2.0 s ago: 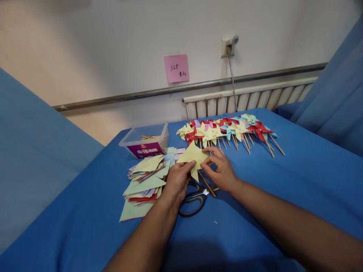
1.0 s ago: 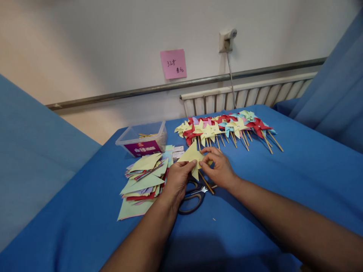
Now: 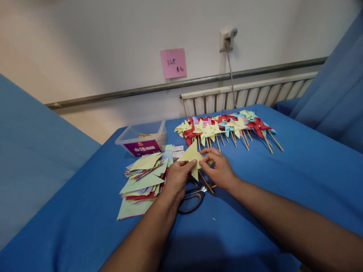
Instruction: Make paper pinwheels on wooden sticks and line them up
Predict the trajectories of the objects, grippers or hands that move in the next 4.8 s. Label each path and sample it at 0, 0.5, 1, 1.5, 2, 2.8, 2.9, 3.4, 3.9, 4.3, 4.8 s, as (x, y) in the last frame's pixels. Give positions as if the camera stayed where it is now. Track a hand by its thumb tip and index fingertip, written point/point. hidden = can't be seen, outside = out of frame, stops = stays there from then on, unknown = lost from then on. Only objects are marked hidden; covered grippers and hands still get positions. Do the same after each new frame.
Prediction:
yellow paper pinwheel: (194, 156) (196, 159) (206, 173) (204, 168) (201, 158) (193, 158) (191, 158) (193, 157) (193, 160) stops
left hand: (198, 161)/(196, 164) (198, 162)/(197, 164) (204, 177)/(205, 175) (202, 170)/(199, 169) (201, 161)/(201, 158) (191, 159)/(191, 154) (189, 158)/(189, 152) (195, 159)/(195, 158) (200, 161)/(199, 158) (199, 162)/(198, 163) (200, 162)/(199, 164)
right hand: (202, 162)/(205, 166) (203, 157)/(206, 152) (203, 174)/(202, 163) (201, 169)/(203, 161) (202, 158)/(206, 154) (204, 163)/(203, 147) (203, 167)/(196, 155) (198, 167)/(200, 168) (201, 162)/(204, 166) stops

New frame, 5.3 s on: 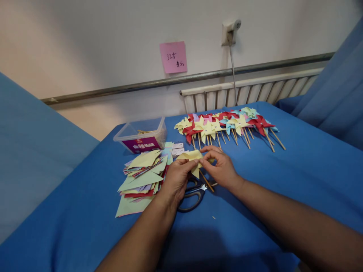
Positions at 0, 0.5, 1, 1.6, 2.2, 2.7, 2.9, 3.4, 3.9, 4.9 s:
yellow paper pinwheel: (193, 158) (203, 167) (204, 173) (201, 157) (197, 161) (191, 156) (192, 157) (195, 157) stops
left hand: (201, 160)/(200, 161) (202, 169)/(203, 167) (202, 177)/(203, 175) (202, 160)/(201, 158) (200, 161)/(200, 157) (191, 157)/(192, 150) (195, 158)/(195, 153) stops
right hand: (201, 160)/(204, 164) (207, 149)/(207, 144) (201, 173)/(201, 166) (203, 154)/(208, 150) (203, 159)/(205, 149) (199, 172)/(195, 170) (199, 165)/(199, 167) (201, 161)/(204, 165) stops

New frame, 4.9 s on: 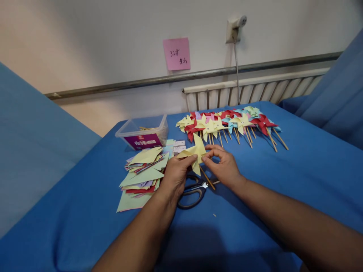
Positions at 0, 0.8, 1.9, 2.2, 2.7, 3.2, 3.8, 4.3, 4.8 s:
right hand: (204, 158)/(205, 161) (206, 157)/(208, 161) (205, 158)/(208, 163) (204, 155)/(209, 151) (203, 157)/(208, 149) (203, 158)/(205, 161) (204, 159)/(206, 162) (202, 157)/(206, 150) (202, 157)/(206, 151)

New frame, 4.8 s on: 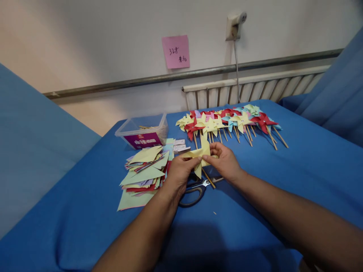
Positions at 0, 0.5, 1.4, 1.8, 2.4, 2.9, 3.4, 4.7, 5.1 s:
yellow paper pinwheel: (201, 155) (202, 153) (188, 145) (173, 140) (175, 141) (178, 142) (180, 142) (183, 143) (184, 145)
small box of pins: hidden hidden hidden (186, 157) (186, 158) (192, 167) stops
left hand: (204, 158)/(203, 152) (205, 159)/(203, 154) (189, 148)/(186, 144) (176, 143)/(174, 137) (176, 143)/(175, 139) (179, 145)/(177, 139) (182, 145)/(178, 138) (185, 146)/(181, 139) (186, 147)/(183, 141)
right hand: (202, 156)/(206, 150) (203, 154)/(207, 148) (209, 145)/(211, 145) (201, 159)/(202, 159) (193, 172)/(185, 162) (197, 164)/(197, 165) (196, 166)/(198, 166) (196, 163)/(196, 165) (201, 158)/(201, 163)

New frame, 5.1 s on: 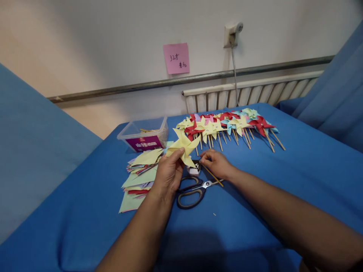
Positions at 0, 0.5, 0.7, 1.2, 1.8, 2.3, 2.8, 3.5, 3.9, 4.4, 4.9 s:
yellow paper pinwheel: (185, 147) (188, 148) (188, 147) (189, 148) (192, 148) (193, 150) (188, 148) (198, 154) (198, 153) stops
wooden stick: (213, 176) (205, 158) (205, 159) (205, 159) (205, 159) (205, 159) (205, 159) hidden hidden hidden hidden
left hand: (187, 149)/(183, 144) (189, 150)/(185, 145) (190, 150)/(186, 145) (190, 150)/(187, 147) (192, 152)/(189, 149) (192, 153)/(189, 152) (189, 151)/(185, 153) (201, 157)/(196, 160) (201, 157)/(196, 160) (201, 158)/(198, 160) (199, 160)/(200, 159)
right hand: (201, 161)/(201, 165) (207, 165)/(207, 166) (208, 164)/(208, 164) (210, 165)/(209, 167) (213, 166)/(210, 167) (214, 165)/(210, 167) (210, 152)/(207, 152) (205, 158)/(202, 160) stops

